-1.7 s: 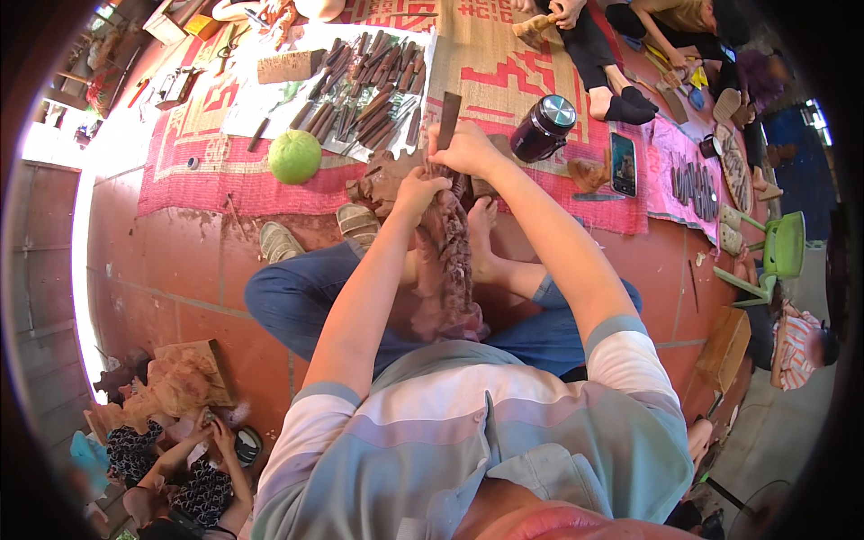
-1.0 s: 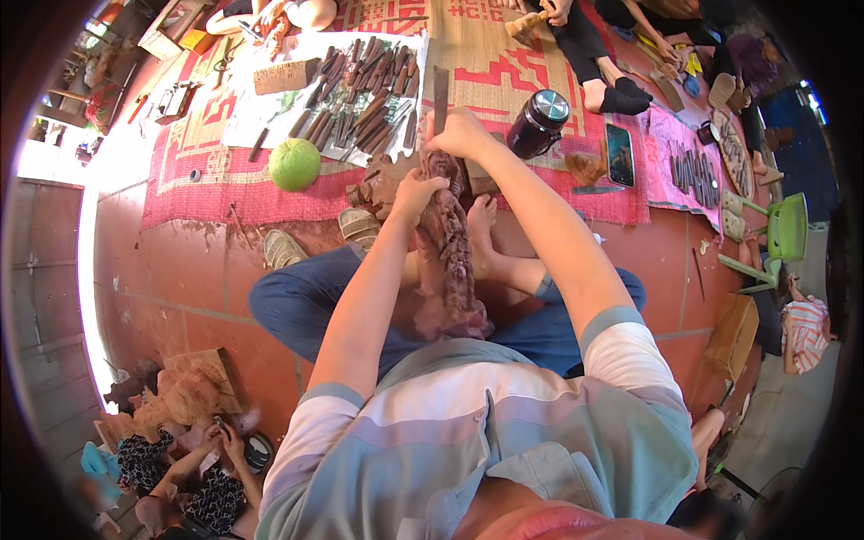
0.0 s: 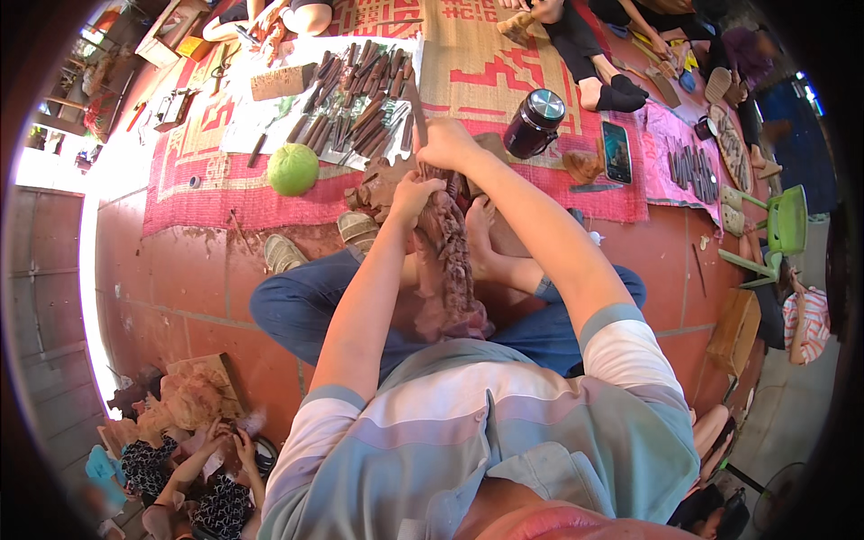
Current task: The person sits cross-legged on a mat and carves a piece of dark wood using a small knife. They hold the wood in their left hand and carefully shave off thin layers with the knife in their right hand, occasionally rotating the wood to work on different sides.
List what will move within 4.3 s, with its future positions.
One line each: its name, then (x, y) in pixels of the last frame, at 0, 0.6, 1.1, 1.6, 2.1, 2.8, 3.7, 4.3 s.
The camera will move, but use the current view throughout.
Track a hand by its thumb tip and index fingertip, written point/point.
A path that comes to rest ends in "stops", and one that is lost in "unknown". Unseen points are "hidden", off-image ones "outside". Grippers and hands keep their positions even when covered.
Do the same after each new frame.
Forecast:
flat metal carving knife: (419, 121) (415, 130) (443, 122) (449, 123) (452, 126) (428, 120) (454, 115) (450, 114)

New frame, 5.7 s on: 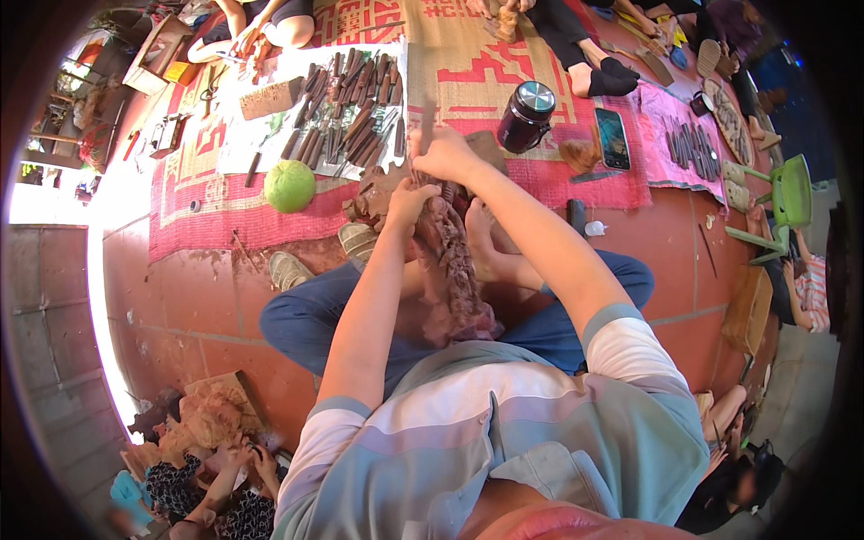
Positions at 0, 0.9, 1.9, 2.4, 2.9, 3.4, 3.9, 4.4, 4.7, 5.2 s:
flat metal carving knife: (425, 136) (435, 139) (443, 143) (454, 144) (467, 149) (456, 164) (464, 150) (455, 153) (456, 154) (476, 152)
right hand: (414, 161)/(417, 155) (421, 162)/(424, 157) (424, 162)/(429, 158) (427, 158)/(435, 154) (430, 161)/(438, 158) (427, 168)/(433, 164) (433, 160)/(437, 156) (425, 162)/(431, 160) (423, 163)/(430, 159) (436, 163)/(442, 161)

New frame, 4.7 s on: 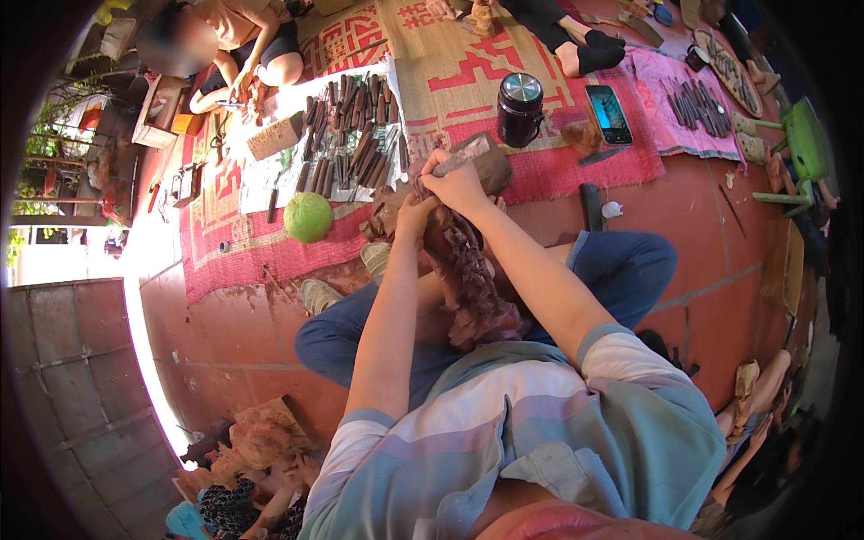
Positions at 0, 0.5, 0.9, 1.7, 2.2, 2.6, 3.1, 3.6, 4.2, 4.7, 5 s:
dark carved wooden statue: (456, 258) (464, 253) (464, 251) (464, 250) (466, 252) (465, 252) (448, 249) (473, 242) (482, 254) (495, 250) (472, 250)
flat metal carving knife: (454, 162) (473, 156) (475, 150) (472, 168) (476, 164) (472, 168) (538, 195) (566, 230) (574, 250) (590, 269) (613, 303)
left hand: (439, 196)/(430, 191) (443, 198)/(435, 191) (442, 195)/(431, 190) (443, 195)/(433, 190) (444, 196)/(433, 191) (444, 197)/(428, 190) (435, 195)/(424, 189) (481, 177)/(464, 164) (491, 191)/(452, 166) (506, 190)/(490, 167) (472, 194)/(457, 174)
right hand: (424, 177)/(430, 171) (437, 174)/(443, 171) (437, 170)/(443, 168) (436, 174)/(442, 174) (439, 173)/(447, 173) (436, 178)/(447, 176) (499, 193)/(510, 191) (537, 232)/(536, 224) (542, 247)/(535, 242) (554, 258)/(554, 249) (580, 286)/(580, 277)

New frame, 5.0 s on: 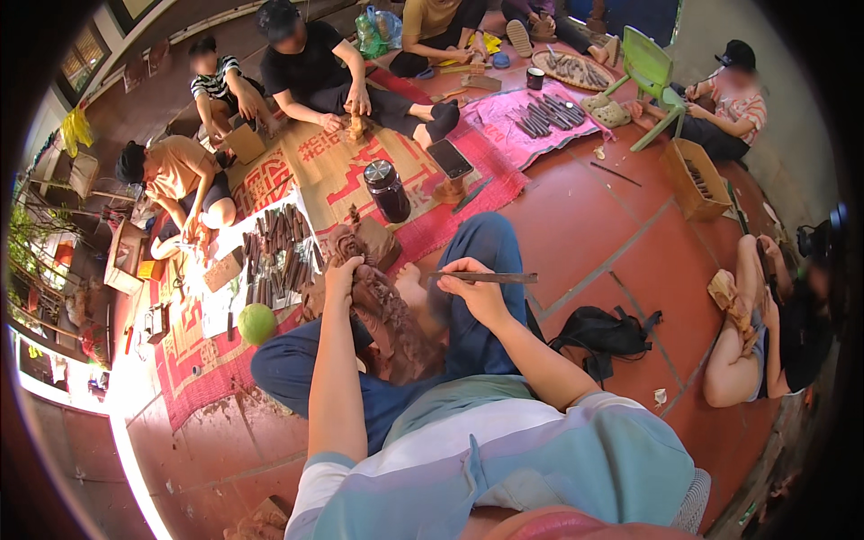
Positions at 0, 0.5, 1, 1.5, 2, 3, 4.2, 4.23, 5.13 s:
dark carved wooden statue: (379, 305) (396, 301) (387, 301) (397, 298) (395, 297) (393, 298) (374, 306) (378, 311) (391, 294)
flat metal carving knife: (486, 277) (491, 296) (478, 278) (417, 213) (400, 212) (407, 202) (372, 203) (368, 207) (397, 201)
left hand: (360, 258)/(349, 251) (376, 256)/(363, 247) (371, 255)/(365, 246) (380, 251)/(370, 246) (380, 253)/(372, 247) (379, 253)/(372, 247) (362, 261)/(355, 245) (361, 261)/(355, 249) (375, 254)/(369, 249)
right hand: (447, 276)/(446, 271) (458, 291)/(456, 286) (454, 275)/(451, 272) (381, 225)/(383, 222) (369, 229)/(373, 226) (374, 223)/(376, 221) (347, 237)/(348, 230) (348, 238)/(349, 231) (368, 231)/(372, 225)

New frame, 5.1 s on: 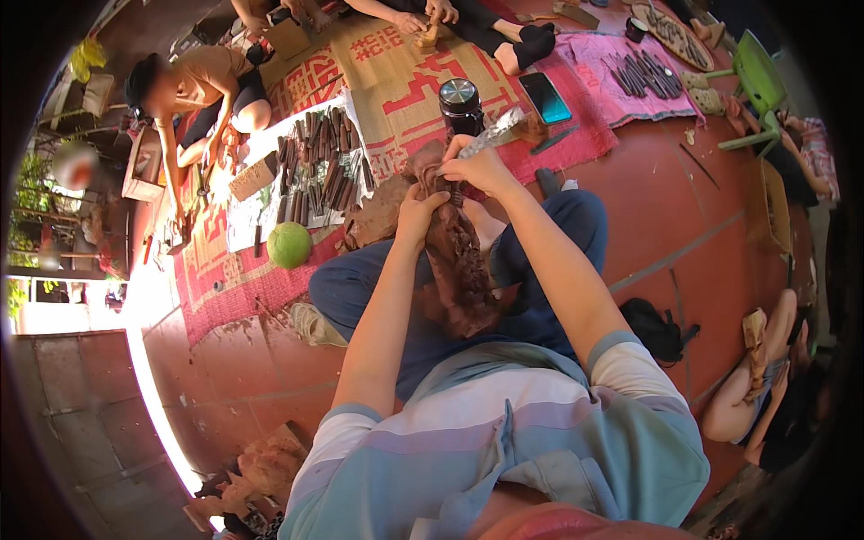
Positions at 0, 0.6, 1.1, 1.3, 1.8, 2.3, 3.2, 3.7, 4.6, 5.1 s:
flat metal carving knife: (485, 140) (483, 129) (462, 143) (457, 123) (430, 146) (426, 136) (433, 158) (457, 136) (470, 135) (451, 138)
right hand: (443, 168)/(449, 162) (446, 163)/(449, 155) (439, 167)/(440, 162) (437, 164)/(437, 159) (432, 170)/(430, 164) (430, 164)/(429, 160) (434, 176)/(434, 175) (441, 166)/(445, 164) (444, 166)/(451, 163) (439, 167)/(443, 161)

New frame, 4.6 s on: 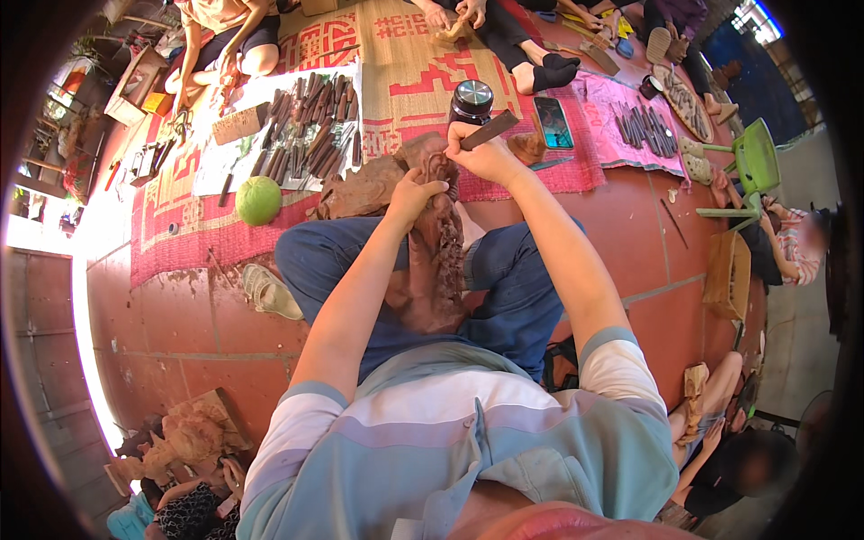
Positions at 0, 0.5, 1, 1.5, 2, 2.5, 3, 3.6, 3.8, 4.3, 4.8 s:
flat metal carving knife: (482, 135) (463, 132) (466, 136) (477, 135) (471, 161) (458, 131) (448, 124) (428, 134) (438, 116) (419, 139) (438, 108)
right hand: (448, 157)/(455, 156) (442, 156)/(449, 151) (442, 155)/(451, 150) (447, 155)/(455, 155) (446, 160)/(452, 161) (436, 158)/(443, 152) (436, 157)/(440, 150) (430, 158)/(430, 153) (432, 146)/(430, 146) (426, 158)/(424, 157) (430, 143)/(431, 142)

